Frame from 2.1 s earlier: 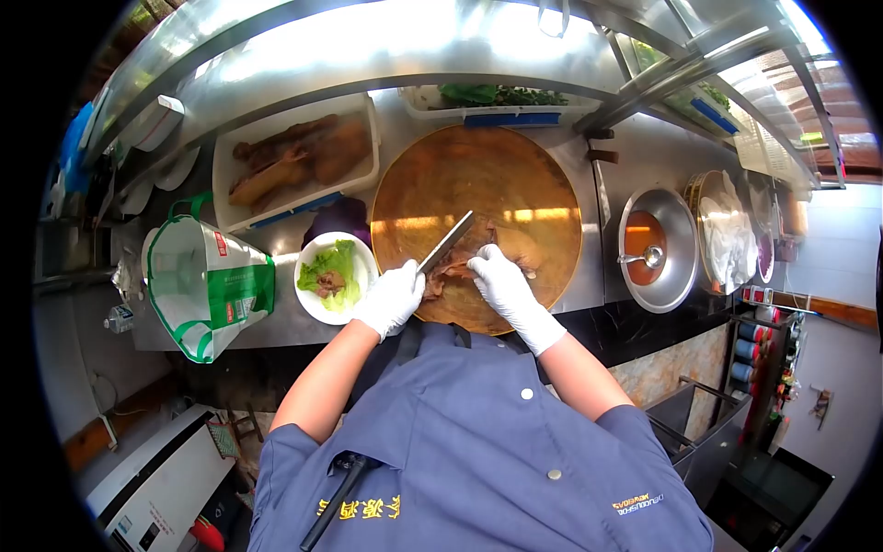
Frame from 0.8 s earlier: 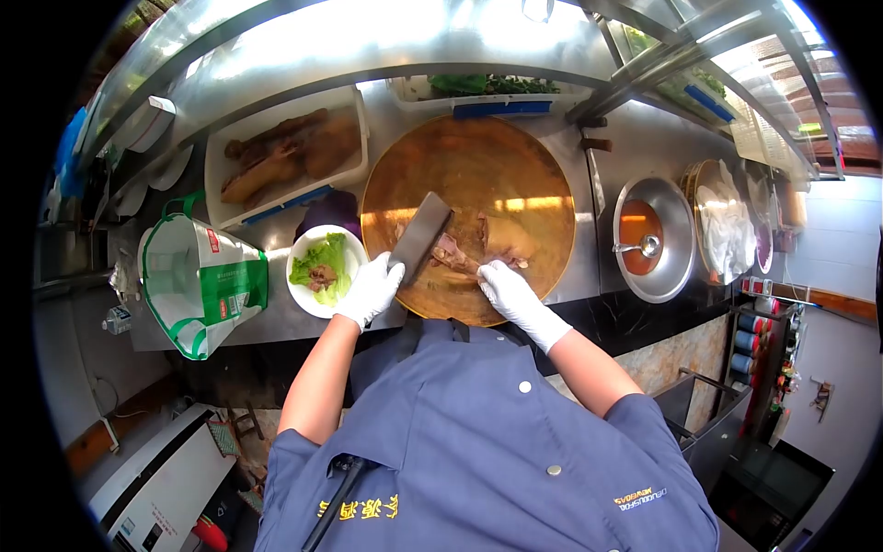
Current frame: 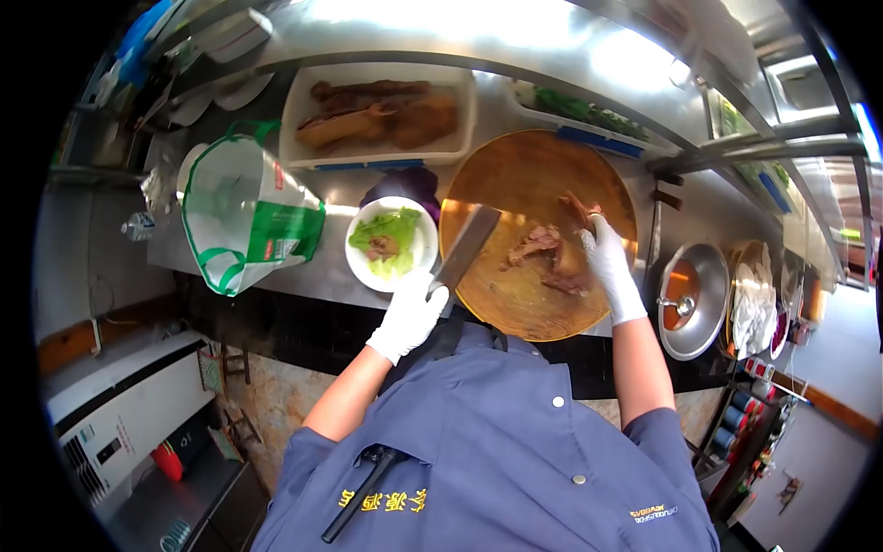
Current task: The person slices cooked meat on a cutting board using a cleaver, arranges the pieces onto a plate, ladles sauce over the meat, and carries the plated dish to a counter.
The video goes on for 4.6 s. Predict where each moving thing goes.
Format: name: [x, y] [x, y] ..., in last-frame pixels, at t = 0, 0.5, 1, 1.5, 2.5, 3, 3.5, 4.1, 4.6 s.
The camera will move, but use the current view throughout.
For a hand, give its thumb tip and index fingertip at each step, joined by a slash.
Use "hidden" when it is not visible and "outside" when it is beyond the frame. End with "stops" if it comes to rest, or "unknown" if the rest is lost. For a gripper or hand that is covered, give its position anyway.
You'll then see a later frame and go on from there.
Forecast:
steel cleaver with wooden handle: [466, 247] [312, 290] [312, 281] [315, 270] [385, 245] [487, 229] [545, 166] [555, 189] [513, 204]
bony strip of cooked duck: [534, 244] [534, 244] [534, 244] [534, 244] [523, 250] [516, 236] [522, 231] [526, 239] [513, 243]
left hand: [442, 289]/[434, 285] [322, 330]/[325, 331] [319, 319]/[323, 323] [321, 310]/[324, 314] [381, 290]/[380, 287] [477, 272]/[465, 267] [523, 216]/[516, 208] [531, 235]/[519, 234] [492, 244]/[481, 245]
right hand: [584, 230]/[589, 216] [378, 247]/[380, 239] [385, 256]/[385, 245] [384, 260]/[393, 252] [543, 254]/[535, 232] [521, 256]/[524, 232] [526, 245]/[527, 239] [533, 258]/[537, 249] [525, 257]/[530, 231]

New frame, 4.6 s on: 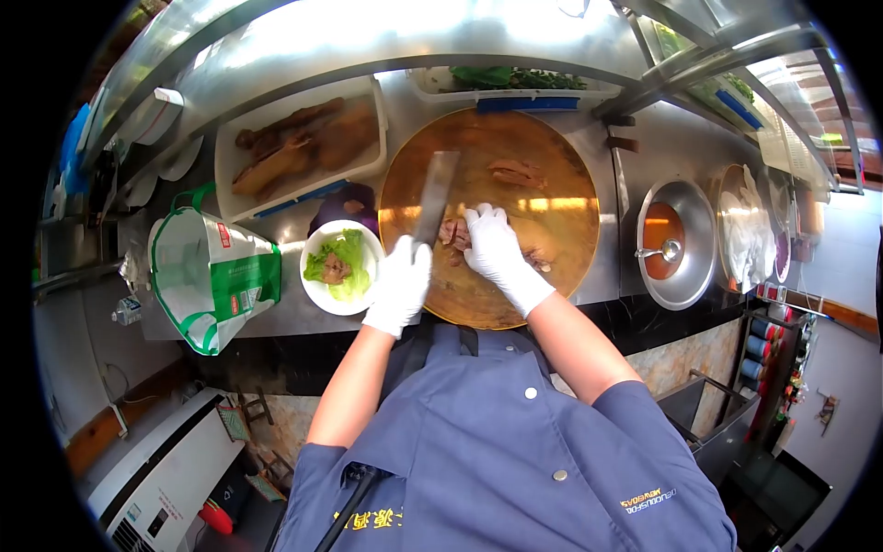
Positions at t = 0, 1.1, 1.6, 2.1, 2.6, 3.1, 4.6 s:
steel cleaver with wooden handle: [436, 197] [291, 312] [284, 323] [295, 312] [388, 262] [395, 264] [443, 227]
small oblong piece of cooked duck: [517, 174] [517, 174] [517, 174] [517, 174] [511, 171] [455, 206] hidden
left hand: [424, 245]/[415, 249] [299, 347]/[304, 345] [294, 356]/[298, 358] [303, 350]/[308, 350] [385, 305]/[383, 308] [402, 308]/[399, 306] [436, 275]/[437, 274]
right hand: [472, 246]/[469, 218] [342, 215]/[342, 207] [350, 216]/[349, 205] [328, 256]/[325, 246] [518, 183]/[513, 168] [457, 221]/[445, 202] [471, 227]/[460, 223]

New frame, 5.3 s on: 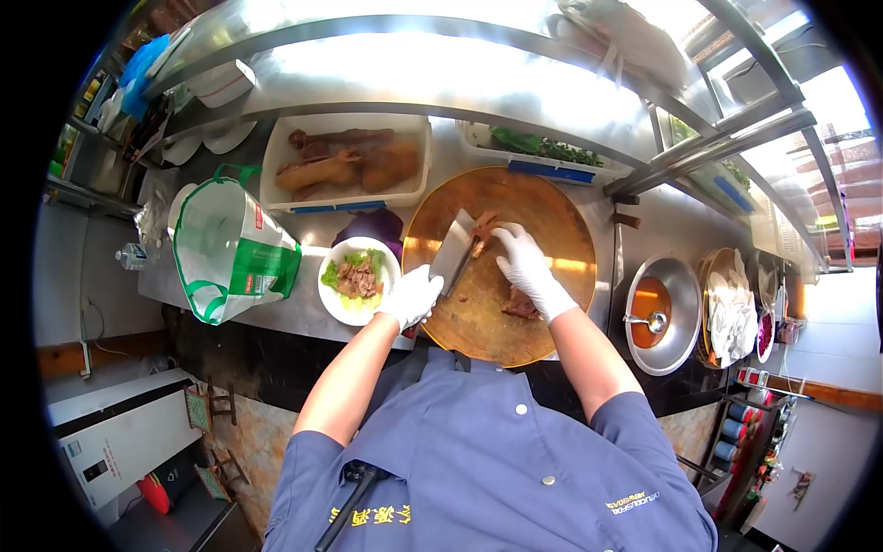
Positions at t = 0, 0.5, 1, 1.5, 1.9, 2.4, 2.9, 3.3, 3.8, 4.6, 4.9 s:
steel cleaver with wooden handle: [453, 251] [464, 219] [451, 269] [427, 251] [442, 248] [496, 192] [469, 236] [417, 270] [325, 296] [394, 261] [461, 272]
large skin-on piece of cooked duck: [520, 304] [520, 304] [520, 304] [520, 304] [520, 304] [520, 304] [520, 304] [520, 304] [520, 304] [525, 289] [547, 290]
small oblong piece of cooked duck: [483, 230] [482, 236] [485, 251] [456, 250] [461, 253] [476, 257] [474, 259] [449, 259] [349, 281] stops
left hand: [442, 280]/[436, 287] [449, 261]/[440, 264] [434, 301]/[424, 301] [419, 288]/[409, 289] [427, 283]/[417, 285] [473, 246]/[463, 247] [454, 265]/[443, 267] [409, 298]/[409, 302] [324, 326]/[326, 330] [379, 299]/[375, 301] [444, 303]/[437, 291]
right hand: [500, 254]/[499, 236] [501, 247]/[499, 228] [505, 262]/[498, 249] [462, 274]/[468, 242] [470, 273]/[469, 263] [485, 279]/[494, 263] [484, 265]/[487, 246] [453, 277]/[455, 244] [343, 299]/[348, 262] [515, 295]/[544, 269] [551, 289]/[551, 263]

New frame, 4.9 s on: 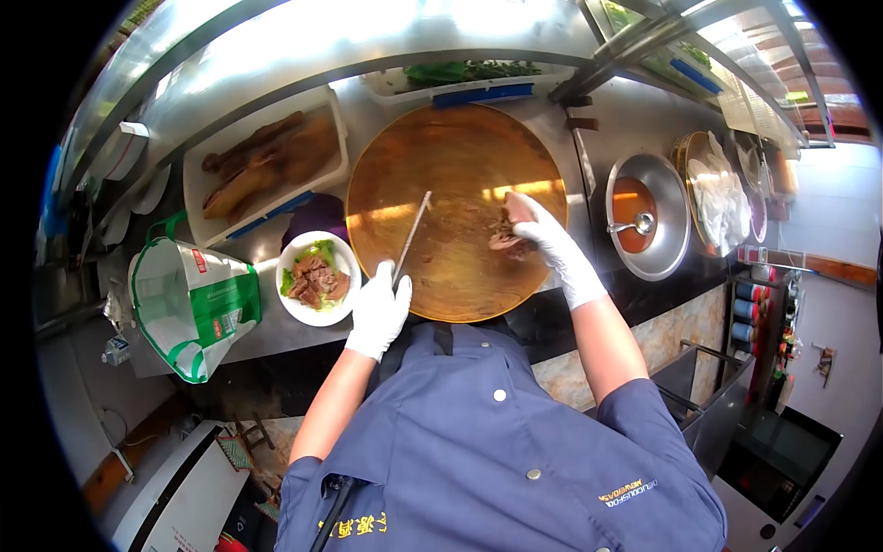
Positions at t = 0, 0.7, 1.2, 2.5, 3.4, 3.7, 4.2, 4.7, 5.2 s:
steel cleaver with wooden handle: [413, 236] [443, 205] stops
large skin-on piece of cooked duck: [513, 225] [518, 242] [511, 248] [518, 250] [516, 262] [512, 262] [509, 265] [502, 266] [519, 255]
left hand: [403, 277]/[392, 267] [541, 260]/[524, 232] [538, 258]/[521, 233] [536, 262]/[519, 233] [521, 268]/[517, 250] [518, 268]/[516, 252] [519, 266]/[514, 254] [519, 253]/[513, 245] [524, 272]/[517, 250]
right hand: [516, 226]/[509, 194] [530, 275]/[517, 212] [514, 269]/[507, 224] [528, 256]/[511, 229] [531, 268]/[531, 256] [524, 267]/[526, 257] [519, 267]/[521, 257] [515, 250]/[522, 246] [528, 258]/[537, 236]

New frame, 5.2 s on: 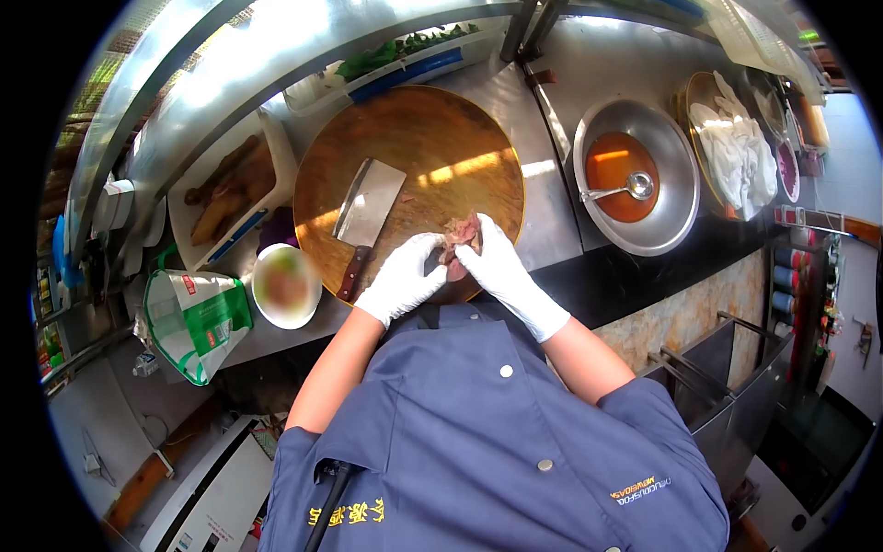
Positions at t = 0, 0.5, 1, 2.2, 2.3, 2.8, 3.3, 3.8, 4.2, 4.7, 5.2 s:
large skin-on piece of cooked duck: [459, 243] [449, 235] [460, 243] [482, 240] [489, 246] [488, 250] [487, 241] [471, 226] [452, 193] stops
duck bone with meat scraps: hidden hidden hidden [324, 144] [329, 121] [333, 89] [356, 159] [375, 158] [373, 166] [395, 191] [400, 195]
left hand: [447, 266]/[442, 241] [437, 258]/[434, 246] [435, 246]/[434, 234] [292, 138]/[293, 137] [296, 120]/[296, 117] [311, 95]/[311, 88] [347, 169]/[347, 159] [348, 158]/[334, 156] [342, 162]/[331, 155] [382, 190]/[384, 192] [370, 181]/[379, 187]
right hand: [460, 248]/[476, 219] [446, 258]/[450, 231] [472, 255]/[455, 220] [504, 224]/[479, 211] [509, 228]/[481, 215] [518, 231]/[488, 218] [516, 221]/[485, 211] [478, 239]/[476, 205] [497, 203]/[501, 165] [413, 207]/[408, 216] [449, 195]/[439, 199]

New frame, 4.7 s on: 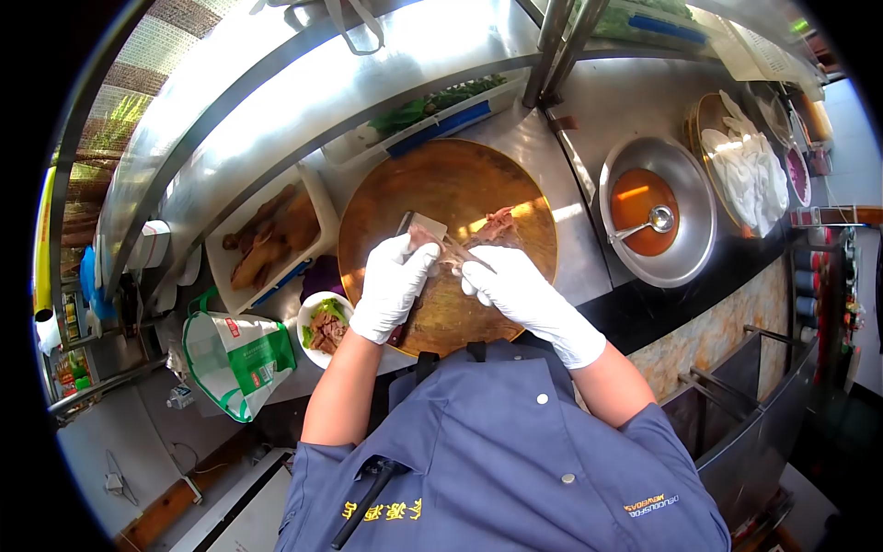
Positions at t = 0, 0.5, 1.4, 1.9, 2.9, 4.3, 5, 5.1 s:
steel cleaver with wooden handle: [424, 232] [424, 232] [411, 253] [389, 309] [310, 358] [374, 269] [409, 248] [409, 248]
large skin-on piece of cooked duck: [495, 230] [495, 230] [495, 230] [495, 230] [495, 230] [489, 247] [496, 279] [499, 279]
duck bone with meat scraps: [448, 253] [450, 254] [481, 299] [426, 298] hidden hidden hidden hidden
left hand: [436, 252]/[438, 253] [423, 243]/[430, 247] [405, 324]/[397, 282] [403, 350]/[395, 342] [342, 391]/[343, 394] [380, 319]/[372, 299] [481, 298]/[481, 284] [479, 300]/[480, 284]
right hand: [467, 268]/[461, 275] [494, 252]/[485, 256] [486, 312]/[484, 295] [437, 307]/[444, 295] [414, 307]/[411, 301] [511, 242]/[523, 231] [509, 298]/[523, 264] [514, 298]/[526, 263]

